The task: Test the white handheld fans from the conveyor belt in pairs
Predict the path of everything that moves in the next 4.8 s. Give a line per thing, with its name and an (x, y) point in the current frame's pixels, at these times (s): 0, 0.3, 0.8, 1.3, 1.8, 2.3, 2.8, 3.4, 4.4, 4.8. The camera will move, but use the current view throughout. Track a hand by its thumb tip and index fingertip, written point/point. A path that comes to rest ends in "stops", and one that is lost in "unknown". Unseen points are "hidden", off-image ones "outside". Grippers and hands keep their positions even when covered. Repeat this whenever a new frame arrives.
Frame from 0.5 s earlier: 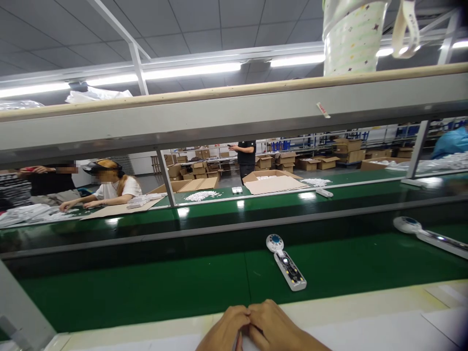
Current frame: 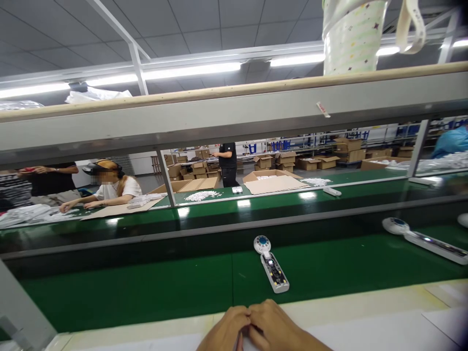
white handheld fan: (271, 264) (271, 264) (271, 264) (271, 264) (218, 271) (222, 276) (241, 310) (235, 316) stops
left hand: (237, 335)/(254, 322) (237, 334)/(254, 323) (237, 334)/(255, 324) (237, 332)/(253, 321) (224, 294)/(224, 284) (228, 298)/(226, 290) (228, 296)/(230, 275) (228, 298)/(230, 273) (228, 298)/(226, 272) (248, 344)/(236, 296)
right hand: (252, 330)/(250, 335) (252, 328)/(250, 336) (253, 328)/(251, 336) (251, 328)/(248, 335) (246, 322)/(238, 325) (250, 291)/(248, 275) (244, 307)/(238, 286) (238, 319)/(233, 296) (238, 330)/(234, 294) (238, 331)/(233, 289)

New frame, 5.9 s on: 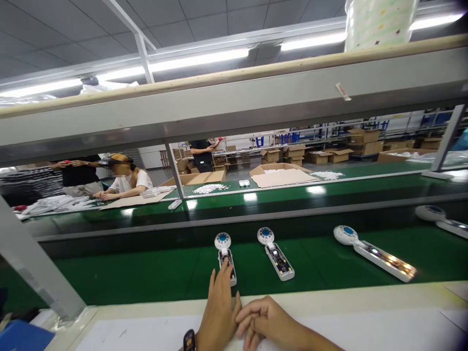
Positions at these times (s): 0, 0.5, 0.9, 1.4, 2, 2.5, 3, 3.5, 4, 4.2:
white handheld fan: (225, 258) (81, 263) stops
white handheld fan: (276, 253) (276, 253) (276, 253) (276, 253) (220, 259) (259, 283) (242, 295) (243, 302) stops
left hand: (233, 291)/(234, 264) (236, 322)/(250, 286) (238, 312)/(247, 281) (240, 290)/(241, 270) (228, 281)/(225, 273) (258, 339)/(258, 309) (238, 292)/(237, 269) (233, 289)/(231, 262) (226, 285)/(236, 263) (230, 286)/(237, 263)
right hand: (243, 326)/(237, 326) (247, 332)/(241, 328) (247, 331)/(240, 328) (249, 333)/(241, 327) (244, 318)/(241, 311) (257, 286)/(255, 270) (250, 296)/(246, 274) (250, 305)/(242, 280) (246, 325)/(238, 285) (245, 324)/(240, 282)

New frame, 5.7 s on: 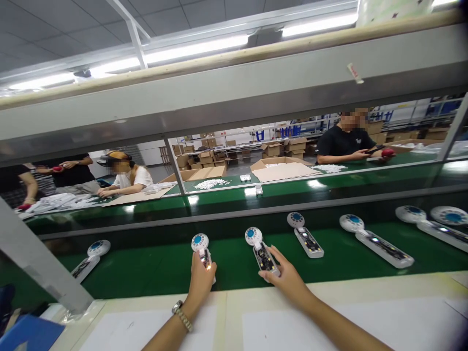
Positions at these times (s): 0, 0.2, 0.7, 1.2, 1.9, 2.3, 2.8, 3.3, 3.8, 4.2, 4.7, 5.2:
white handheld fan: (203, 257) (200, 259) (209, 257) (228, 282) (234, 295) (236, 292) (239, 292) (241, 294) (240, 291) (242, 294) stops
white handheld fan: (305, 235) (305, 235) (280, 232) (278, 251) (269, 287) (270, 281) (271, 283) (271, 284) (270, 288) stops
left hand: (210, 257)/(203, 248) (205, 256)/(198, 251) (216, 259)/(212, 258) (241, 277)/(237, 264) (243, 287)/(241, 271) (244, 286)/(241, 269) (245, 285)/(239, 268) (246, 286)/(240, 271) (244, 289)/(240, 270) (245, 293)/(240, 269) (247, 296)/(243, 269) (248, 297)/(244, 269)

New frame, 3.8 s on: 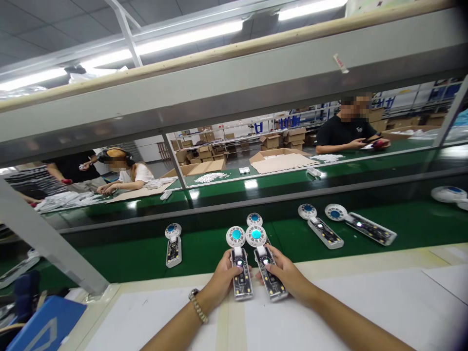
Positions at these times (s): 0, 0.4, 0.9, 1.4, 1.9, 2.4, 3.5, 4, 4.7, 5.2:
white handheld fan: (239, 262) (240, 263) (240, 263) (241, 263) (233, 293) (65, 263) stops
white handheld fan: (265, 261) (266, 261) (266, 261) (265, 261) (286, 287) hidden (149, 262) stops
white handheld fan: (256, 226) (256, 226) (256, 226) (256, 226) (256, 226) (192, 247) (215, 290) (215, 296) (217, 290) (220, 290)
white handheld fan: (320, 226) (320, 226) (320, 226) (320, 226) (320, 226) (320, 226) (255, 283) (249, 286) (252, 283) (248, 289)
left hand: (245, 269)/(241, 253) (246, 272)/(241, 253) (248, 274)/(244, 252) (248, 274)/(244, 252) (231, 249)/(247, 280) (213, 225)/(207, 224) (236, 276)/(231, 265) (240, 282)/(234, 267) (239, 281)/(232, 264) (240, 286)/(234, 263)
right hand: (264, 261)/(263, 246) (266, 268)/(263, 246) (265, 268)/(263, 245) (266, 270)/(263, 246) (280, 245)/(269, 275) unknown

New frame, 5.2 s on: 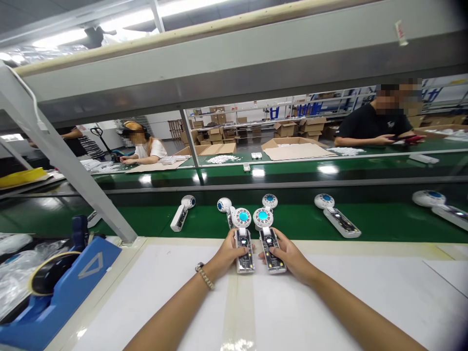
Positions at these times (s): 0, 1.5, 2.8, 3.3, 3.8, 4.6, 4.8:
white handheld fan: (243, 240) (247, 237) (201, 199) stops
white handheld fan: (269, 240) (276, 235) (300, 198) (308, 194) stops
white handheld fan: (227, 212) (227, 212) (168, 215) (168, 214) (201, 212) (249, 234) (251, 234)
white handheld fan: (337, 215) (337, 215) (337, 215) (257, 215) (300, 231) (285, 233) (286, 233)
left hand: (250, 248)/(244, 231) (250, 250)/(247, 232) (178, 196)/(176, 196) (173, 214)/(170, 215) (210, 222)/(207, 217) (255, 239)/(252, 228) (257, 240)/(254, 231)
right hand: (269, 246)/(268, 228) (270, 245)/(269, 228) (305, 196)/(305, 190) (246, 216)/(249, 223) (285, 226)/(284, 224) (282, 237)/(279, 230) (282, 237)/(279, 229)

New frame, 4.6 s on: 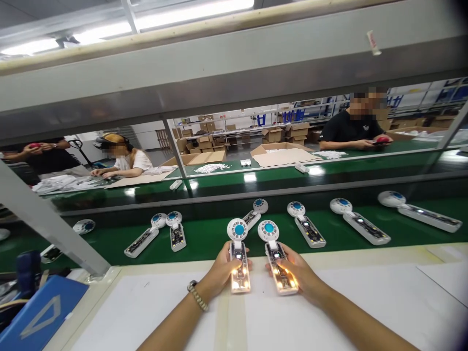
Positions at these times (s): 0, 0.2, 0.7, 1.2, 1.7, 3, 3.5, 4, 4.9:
white handheld fan: (238, 255) (240, 256) (240, 258) (242, 257) (243, 257) (245, 265) (228, 228) stops
white handheld fan: (276, 256) (277, 256) (278, 256) (276, 257) (277, 258) (302, 266) (284, 209) (223, 219) (223, 219)
white handheld fan: (306, 224) (306, 224) (306, 224) (306, 224) (306, 224) (306, 224) (213, 232) (203, 239) (232, 262)
white handheld fan: (360, 221) (360, 221) (360, 221) (360, 221) (360, 221) (360, 221) (360, 221) (253, 254) (246, 272)
left hand: (246, 260)/(242, 247) (248, 262)/(244, 249) (248, 263)/(243, 248) (248, 264)/(244, 248) (250, 268)/(244, 248) (244, 232)/(254, 255) (220, 228)/(209, 222) (220, 235)/(213, 233) (241, 265)/(235, 248)
right hand: (274, 256)/(271, 246) (275, 256)/(271, 244) (274, 256)/(273, 243) (274, 260)/(271, 241) (276, 264)/(271, 241) (288, 226)/(282, 242) (268, 218)/(270, 215) (248, 242)/(252, 238) (255, 263)/(250, 248)

